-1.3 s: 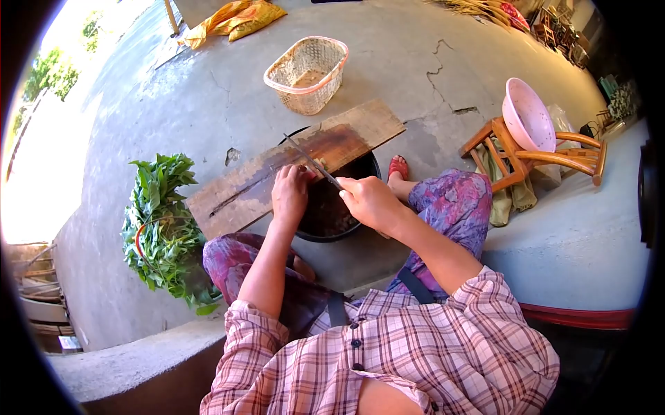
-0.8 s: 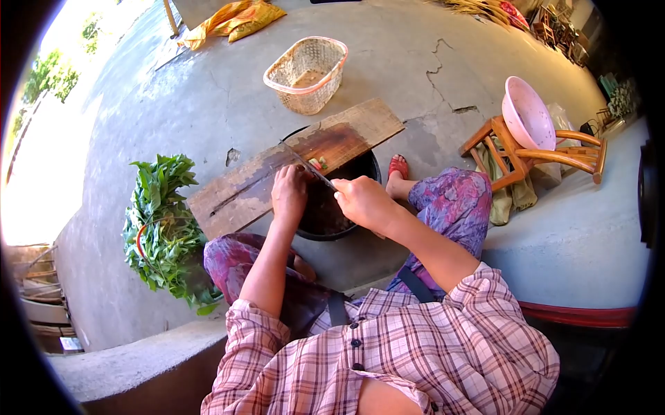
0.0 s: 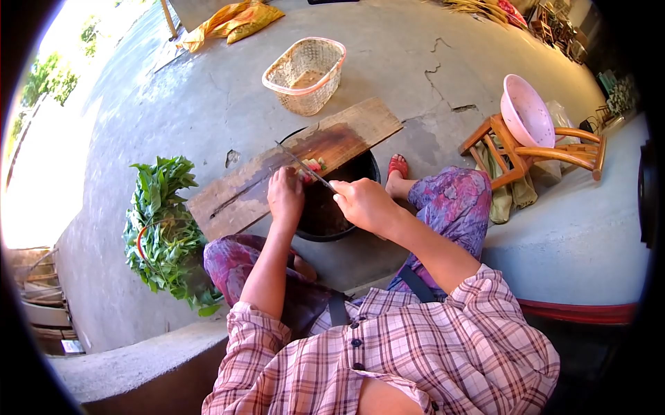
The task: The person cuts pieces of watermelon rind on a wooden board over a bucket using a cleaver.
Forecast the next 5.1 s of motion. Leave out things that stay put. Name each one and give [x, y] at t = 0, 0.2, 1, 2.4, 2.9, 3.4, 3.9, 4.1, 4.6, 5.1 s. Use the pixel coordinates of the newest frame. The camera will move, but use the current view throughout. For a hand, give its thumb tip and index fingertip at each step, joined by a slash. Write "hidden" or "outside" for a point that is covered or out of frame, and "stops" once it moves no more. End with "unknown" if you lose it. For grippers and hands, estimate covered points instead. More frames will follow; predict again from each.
steel cleaver: [310, 170] [310, 180] [307, 180] [307, 187] [304, 182] [303, 185] [304, 190] [301, 186] [305, 189] [304, 192]
watermelon rind: [306, 174] [302, 176] [301, 183] [298, 185] [297, 185] [295, 188] stops
left hand: [299, 177]/[293, 172] [297, 178]/[292, 173] [295, 181]/[289, 180] [292, 180]/[289, 182] [290, 181]/[288, 181] [289, 181]/[287, 182] [288, 183]/[286, 184] stops
right hand: [336, 195]/[335, 189] [338, 205]/[339, 200] [336, 206]/[335, 199] [333, 211]/[333, 205] [330, 207]/[332, 202] [324, 204]/[326, 199] [330, 210]/[331, 206] [324, 205]/[326, 203] [331, 210]/[328, 203] [331, 212]/[330, 208]

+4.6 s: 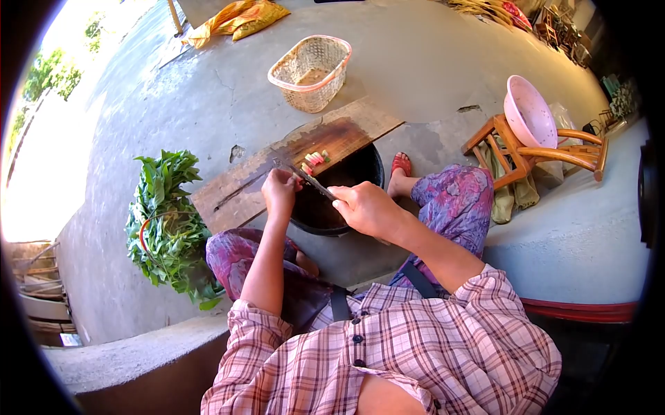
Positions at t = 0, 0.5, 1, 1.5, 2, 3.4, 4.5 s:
steel cleaver: [311, 181] [310, 184] [300, 180] [322, 158] [329, 166] [361, 205] [340, 141]
watermelon rind: [298, 182] [296, 182] [294, 179] [302, 170] [311, 168] hidden hidden
left hand: [291, 177]/[290, 177] [289, 178]/[288, 180] [288, 178]/[286, 180] [287, 168]/[286, 162] [309, 176]/[305, 163] [335, 189]/[335, 184] [329, 179]/[329, 173]
right hand: [336, 202]/[333, 195] [335, 204]/[335, 200] [326, 205]/[327, 202] [352, 190]/[348, 176] [357, 190]/[351, 178] [401, 220]/[390, 212] [358, 173]/[351, 164]

